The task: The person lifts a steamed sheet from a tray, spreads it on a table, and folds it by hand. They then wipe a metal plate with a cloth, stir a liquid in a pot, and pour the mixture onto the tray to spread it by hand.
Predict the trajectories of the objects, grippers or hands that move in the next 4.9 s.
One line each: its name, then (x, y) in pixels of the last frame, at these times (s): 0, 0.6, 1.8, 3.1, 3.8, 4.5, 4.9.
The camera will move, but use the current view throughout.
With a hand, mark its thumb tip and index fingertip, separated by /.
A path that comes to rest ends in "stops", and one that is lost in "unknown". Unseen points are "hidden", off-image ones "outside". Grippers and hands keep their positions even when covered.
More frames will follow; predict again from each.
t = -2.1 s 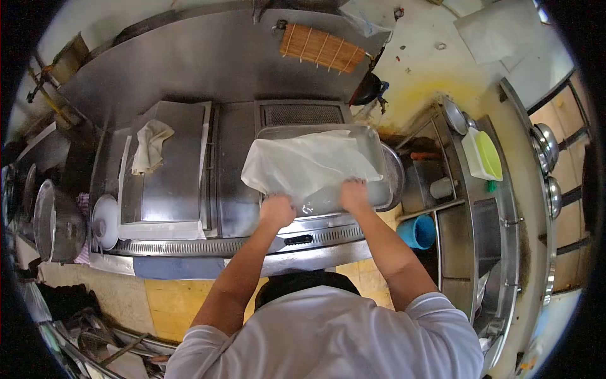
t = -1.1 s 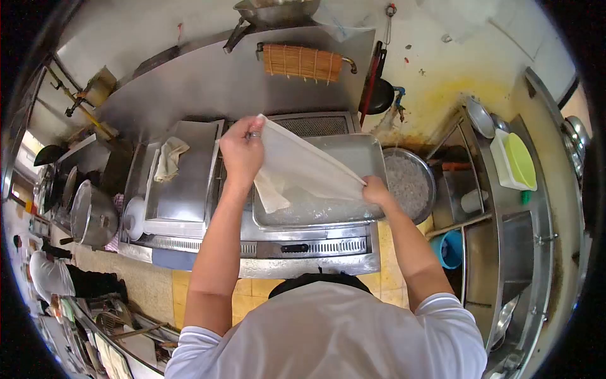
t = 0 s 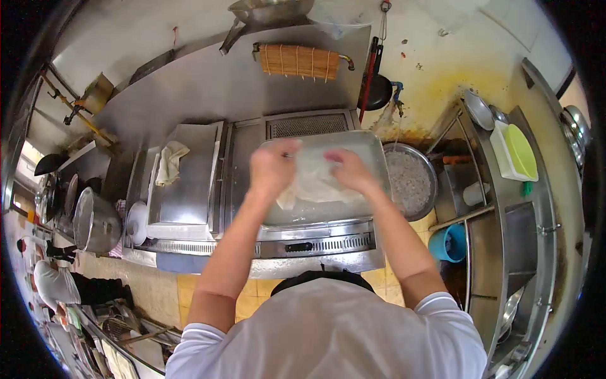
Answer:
white steaming cloth: (312, 180) (302, 187) (314, 189) (327, 199) (309, 192) (311, 205) (302, 186)
left hand: (285, 154)/(293, 142) (292, 154)/(304, 141) (292, 163)/(299, 152) (346, 173)/(340, 162) (282, 159)/(282, 154) (295, 203)/(289, 204) (282, 144)/(283, 140)
right hand: (334, 164)/(328, 156) (310, 167)/(305, 163) (327, 168)/(325, 159) (346, 158)/(344, 155) (343, 177)/(341, 168) (351, 201)/(352, 200) (334, 179)/(333, 179)

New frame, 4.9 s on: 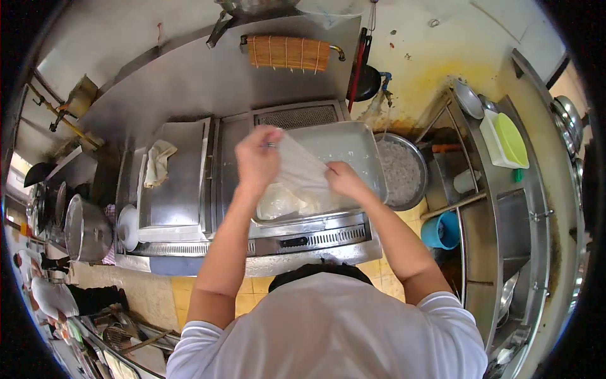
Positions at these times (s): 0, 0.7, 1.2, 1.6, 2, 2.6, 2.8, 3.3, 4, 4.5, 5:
white steaming cloth: (296, 180) (288, 182) (311, 191) (295, 167) (309, 189) (311, 198) (312, 195) (310, 197) (290, 180) (295, 189) (329, 166)
left hand: (275, 138)/(276, 134) (244, 148)/(246, 143) (314, 164)/(311, 154) (276, 110)/(276, 102) (291, 138)/(298, 127) (285, 200)/(283, 200) (294, 162)/(298, 154) (289, 163)/(299, 151) (226, 163)/(231, 145) (249, 168)/(251, 162) (311, 189)/(310, 194)
right hand: (329, 172)/(327, 172) (330, 181)/(330, 179) (320, 155)/(318, 153) (320, 164)/(315, 164) (315, 151)/(306, 143) (345, 190)/(343, 188) (305, 164)/(298, 158) (310, 163)/(304, 158) (343, 175)/(339, 171) (337, 175)/(336, 171) (344, 120)/(343, 121)

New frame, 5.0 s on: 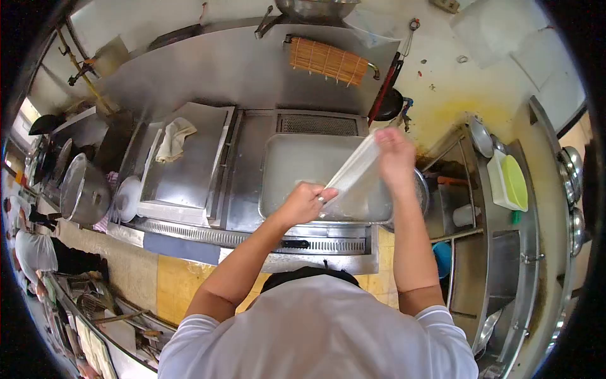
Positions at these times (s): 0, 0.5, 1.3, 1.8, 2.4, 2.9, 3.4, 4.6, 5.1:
white steaming cloth: (350, 175) (337, 159) (332, 164) (327, 174) (328, 175) (325, 179) (325, 179) hidden hidden
left hand: (332, 193)/(328, 198) (206, 128)/(208, 127) (292, 182)/(293, 182) (277, 207)/(276, 203) (276, 211)/(276, 208) (277, 235)/(269, 226) (241, 302)/(235, 297) outside outside
right hand: (377, 135)/(375, 135) (477, 139)/(472, 141) (360, 194)/(363, 179) (369, 211)/(373, 208) (341, 216)/(340, 217) (336, 213)/(336, 214) (296, 233)/(292, 232) (160, 377)/(158, 377) outside

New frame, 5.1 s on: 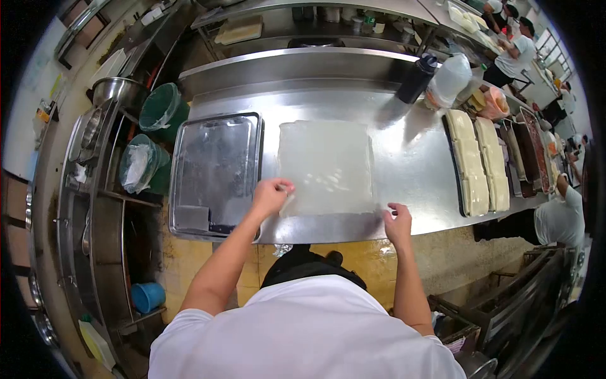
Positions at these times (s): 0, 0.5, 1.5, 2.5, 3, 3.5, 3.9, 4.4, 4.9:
left hand: (292, 188)/(288, 186) (287, 121)/(286, 119) (290, 119)/(286, 120) (287, 122)/(283, 124) (279, 177)/(280, 174) (272, 168)/(269, 162) (275, 144)/(273, 140) (293, 155)/(285, 152) (288, 153)/(283, 153)
right hand: (385, 211)/(390, 207) (375, 177)/(379, 171) (314, 126)/(312, 127) (366, 124)/(367, 125) (374, 179)/(371, 176) (357, 162)/(370, 149) (271, 175)/(280, 152) (351, 157)/(364, 146) (315, 156)/(311, 158)

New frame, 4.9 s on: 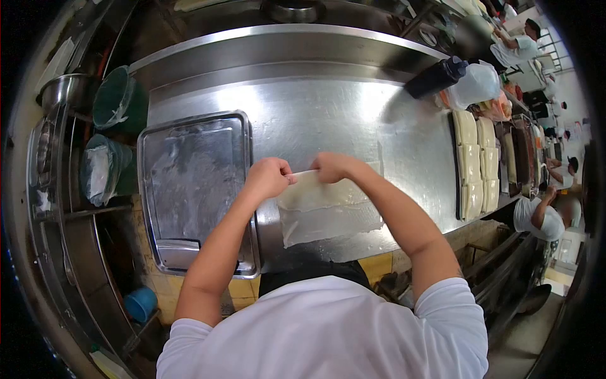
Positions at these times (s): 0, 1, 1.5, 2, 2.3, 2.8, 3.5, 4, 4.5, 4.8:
steamed rice noodle sheet: (329, 201) (341, 218) (341, 238) (337, 241) (333, 241) (338, 237) (411, 275) (236, 309) (143, 245) (183, 218)
left hand: (294, 180)/(286, 178) (297, 207)/(291, 201) (296, 266)/(295, 258) (273, 243)/(270, 237) (287, 238)/(280, 228) (300, 232)/(288, 231) (409, 254)/(398, 253) (206, 275)/(200, 272) (164, 227)/(156, 221) (230, 217)/(226, 212)
right hand: (324, 177)/(317, 176) (399, 196)/(397, 194) (386, 248)/(383, 241) (301, 230)/(300, 220) (293, 234)/(293, 226) (350, 249)/(350, 239) (377, 264)/(375, 257) (307, 251)/(306, 242) (189, 229)/(187, 230) (234, 197)/(213, 206)

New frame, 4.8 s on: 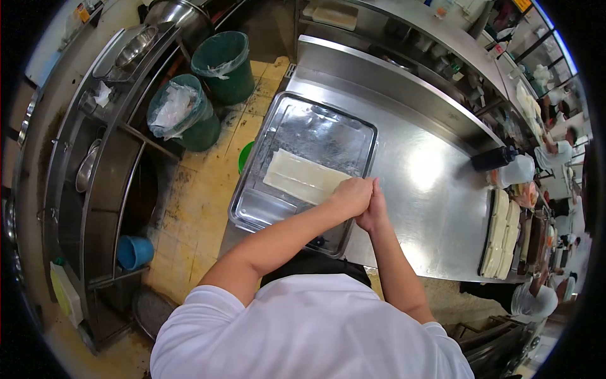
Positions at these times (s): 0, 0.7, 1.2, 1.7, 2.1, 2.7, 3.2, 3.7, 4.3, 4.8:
steamed rice noodle sheet: (306, 178) (317, 185) (320, 184) (311, 173) stops
left hand: (368, 190)/(362, 186) (286, 161)/(272, 162) (285, 152)/(278, 151) (275, 141)/(271, 139) (271, 151)/(265, 143) (302, 188)/(300, 180) (356, 219)/(354, 213) (427, 243)/(425, 239) (442, 248)/(439, 242) (440, 248)/(437, 244)
right hand: (376, 177)/(352, 177) (356, 188)/(352, 185) (357, 188)/(353, 182) (350, 178)/(346, 171) (360, 184)/(360, 175) (340, 198)/(350, 182) (367, 218)/(373, 205) (447, 227)/(447, 223) (452, 196)/(450, 193) (451, 196)/(451, 196)

